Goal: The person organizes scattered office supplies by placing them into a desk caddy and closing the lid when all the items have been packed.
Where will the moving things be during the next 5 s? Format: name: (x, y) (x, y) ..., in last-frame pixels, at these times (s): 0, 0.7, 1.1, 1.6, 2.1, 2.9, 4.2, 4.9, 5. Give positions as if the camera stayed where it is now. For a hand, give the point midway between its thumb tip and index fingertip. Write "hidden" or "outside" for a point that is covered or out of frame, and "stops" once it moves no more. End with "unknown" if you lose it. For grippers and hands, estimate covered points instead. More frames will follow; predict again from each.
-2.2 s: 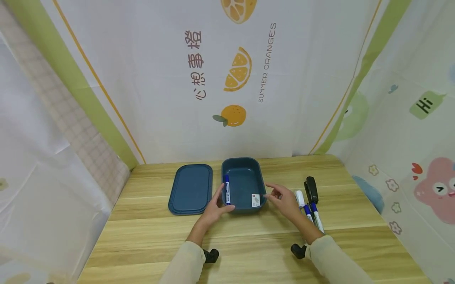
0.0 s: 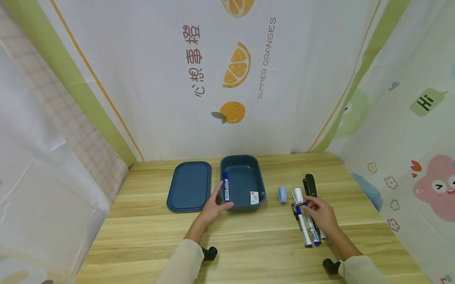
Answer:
white marker with blue cap: (321, 230) (324, 225) (325, 225) (325, 225) (323, 223) (321, 222) (292, 206) (277, 199) (274, 197)
right hand: (300, 203) (310, 206) (313, 207) (315, 211) (313, 215) (312, 213) (284, 198) (270, 192) (268, 191)

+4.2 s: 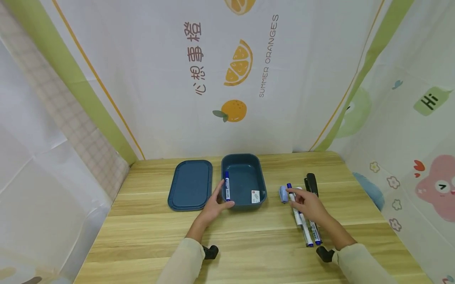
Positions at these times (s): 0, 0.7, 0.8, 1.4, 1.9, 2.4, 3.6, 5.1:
white marker with blue cap: (294, 206) (280, 199) (277, 198) (267, 194) (259, 189) (252, 187) (242, 186) (233, 189)
right hand: (285, 198) (272, 191) (269, 190) (259, 186) (252, 181) (245, 178) (235, 177) (241, 179)

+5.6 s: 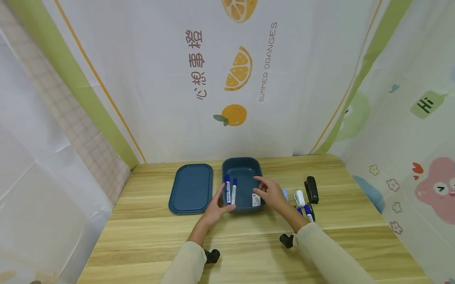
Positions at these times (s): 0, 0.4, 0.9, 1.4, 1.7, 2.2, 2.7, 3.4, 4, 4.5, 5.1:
right hand: (250, 184) (257, 185) (267, 188) (278, 196) (282, 199) (289, 202) (296, 205) (305, 212) (309, 213) (312, 215) (311, 218)

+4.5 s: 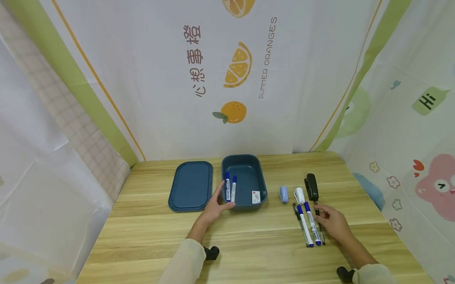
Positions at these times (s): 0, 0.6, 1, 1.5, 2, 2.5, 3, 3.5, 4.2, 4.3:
thin pen with black grip: (320, 223) (320, 222) (321, 223) (318, 220) (309, 216) (298, 209) (288, 205) (277, 199) (264, 191) (262, 190)
right hand: (311, 212) (310, 215) (312, 215) (310, 209) (302, 205) (291, 202) (281, 198) (270, 192) (258, 183) (256, 182)

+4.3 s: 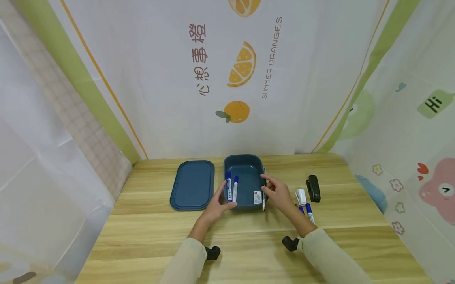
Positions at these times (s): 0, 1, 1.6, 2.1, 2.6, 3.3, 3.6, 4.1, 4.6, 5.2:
thin pen with black grip: (264, 190) (253, 184) (248, 185) (245, 185) (242, 188) stops
right hand: (258, 182) (248, 176) (242, 176) (239, 177) (238, 178) (246, 179) (251, 181) (262, 188) (269, 198) (284, 200)

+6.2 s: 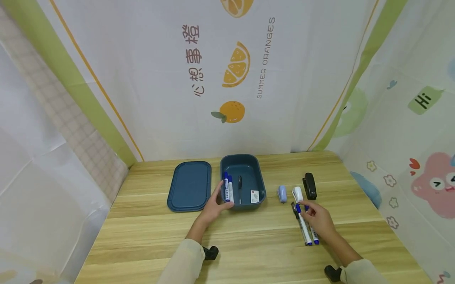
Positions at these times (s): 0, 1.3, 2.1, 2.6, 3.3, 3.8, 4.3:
labeled whiteboard marker with blue cap and end: (311, 224) (305, 219) (290, 207) (282, 199) (261, 184) (254, 180) (248, 182)
right hand: (298, 208) (298, 209) (284, 198) (276, 190) (259, 177) (251, 172) (245, 173)

